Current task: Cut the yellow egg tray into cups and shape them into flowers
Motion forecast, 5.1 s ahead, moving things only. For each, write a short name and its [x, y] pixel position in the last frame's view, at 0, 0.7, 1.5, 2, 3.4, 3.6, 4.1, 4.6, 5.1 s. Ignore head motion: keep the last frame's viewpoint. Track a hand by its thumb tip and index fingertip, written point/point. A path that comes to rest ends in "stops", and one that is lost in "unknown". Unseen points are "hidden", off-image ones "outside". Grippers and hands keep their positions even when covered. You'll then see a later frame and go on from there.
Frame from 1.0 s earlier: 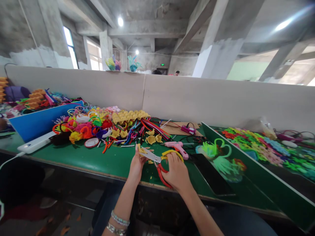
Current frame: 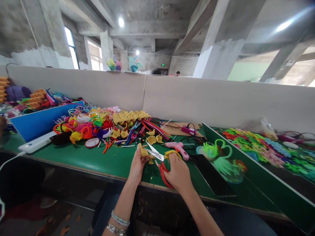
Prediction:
scissors with red and yellow handles: [164, 160] [161, 163] [160, 165] [160, 165] [163, 162] [167, 160] [164, 160] [165, 160] [168, 156]
left hand: [139, 147]/[143, 145] [139, 148]/[140, 142] [139, 148]/[141, 142] [139, 148]/[140, 143] [138, 148]/[142, 143] [137, 148]/[143, 144] [138, 148]/[145, 152] [140, 149]/[144, 145] [148, 154]/[146, 148]
right hand: [161, 163]/[166, 157] [158, 166]/[162, 158] [158, 167]/[160, 163] [158, 168]/[161, 165] [159, 164]/[163, 161] [163, 161]/[167, 160] [162, 163]/[166, 159] [161, 162]/[167, 158] [165, 159]/[171, 157]

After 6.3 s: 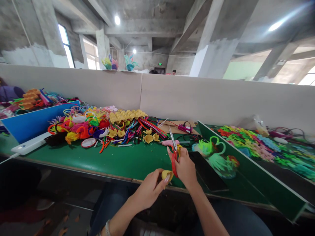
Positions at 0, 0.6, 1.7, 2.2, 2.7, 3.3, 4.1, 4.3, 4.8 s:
scissors with red and yellow handles: [175, 151] [176, 151] [165, 155] [164, 156] [163, 157] [163, 156] [162, 158] [162, 158] [170, 151]
yellow egg tray cup: [167, 176] [158, 156] [146, 148] [147, 149] [147, 149] [146, 149] stops
left hand: [168, 181]/[170, 176] [156, 155]/[159, 155] [142, 148]/[145, 146] [143, 149]/[147, 146] [143, 148]/[146, 145] [142, 149]/[144, 145] [139, 148]/[140, 144] [138, 148]/[139, 144] [144, 152]/[144, 144]
right hand: [173, 152]/[176, 152] [174, 152]/[177, 152] [161, 158]/[168, 155] [162, 159]/[167, 153] [160, 159]/[165, 156] [161, 159]/[166, 154] [160, 160]/[164, 156] [159, 161]/[164, 157] [165, 154]/[173, 152]

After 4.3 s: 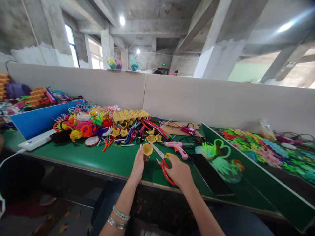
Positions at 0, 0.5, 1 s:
scissors with red and yellow handles: [165, 159] [173, 153] [174, 152]
yellow egg tray cup: [147, 149] [148, 149] [142, 155]
left hand: [141, 148]/[141, 144] [147, 152]/[147, 144] [142, 156]/[144, 149]
right hand: [162, 162]/[166, 158] [167, 155]/[176, 153] [168, 156]/[177, 154]

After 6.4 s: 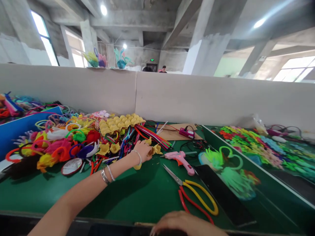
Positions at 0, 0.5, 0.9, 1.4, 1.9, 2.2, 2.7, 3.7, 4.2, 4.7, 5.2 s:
yellow egg tray cup: [151, 151] [149, 154] [150, 157] [154, 158] [154, 157] [151, 159] [153, 159] [137, 177] [136, 176] [138, 179] [137, 179]
left hand: [152, 157]/[150, 152] [149, 157]/[146, 156] [150, 163]/[151, 160] [154, 164]/[156, 154] [154, 165]/[159, 151] [154, 168]/[157, 149] [156, 167]/[159, 151] [146, 188]/[141, 158] [145, 188]/[140, 161] [145, 190]/[141, 164] [148, 189]/[138, 163]

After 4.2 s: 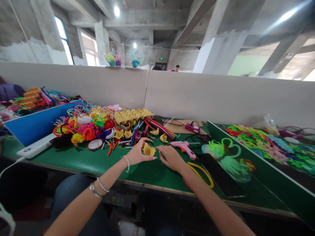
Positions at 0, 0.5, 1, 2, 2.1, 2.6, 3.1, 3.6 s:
scissors with red and yellow handles: [196, 173] [196, 173] [186, 169] [192, 160] [190, 158] [176, 162] [174, 162] [167, 164]
left hand: [155, 159]/[151, 142] [155, 161]/[151, 144] [157, 160]/[150, 143] [158, 159]/[152, 149] [153, 149]/[152, 148] [152, 149]/[152, 140] [155, 159]/[147, 136] [151, 156]/[147, 142]
right hand: [161, 154]/[155, 149] [162, 153]/[156, 148] [187, 171]/[191, 166] [188, 165]/[192, 160] [184, 163]/[189, 156] [167, 166]/[177, 156] [165, 165]/[175, 158] [161, 169]/[167, 159]

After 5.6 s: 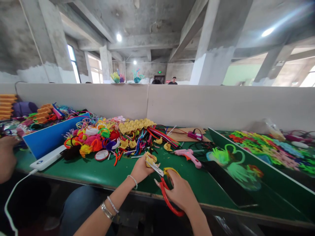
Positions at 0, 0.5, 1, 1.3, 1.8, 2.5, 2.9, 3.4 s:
scissors with red and yellow handles: [164, 178] [165, 178] [165, 179] [166, 179] [169, 178] [180, 176] [185, 167] [187, 173]
yellow egg tray cup: [151, 160] [151, 160] [151, 160] [151, 160] [151, 161] [152, 159] [148, 155] [147, 153]
left hand: [159, 169]/[154, 160] [159, 168]/[154, 160] [158, 167]/[153, 159] [158, 168]/[154, 160] [157, 167]/[153, 159] [161, 162]/[157, 161] [155, 158]/[152, 156] [144, 147]/[151, 155]
right hand: [163, 181]/[165, 177] [165, 182]/[165, 177] [165, 182]/[165, 177] [168, 183]/[165, 179] [168, 180]/[169, 177] [180, 180]/[182, 174] [184, 172]/[188, 166] [186, 177]/[190, 171]

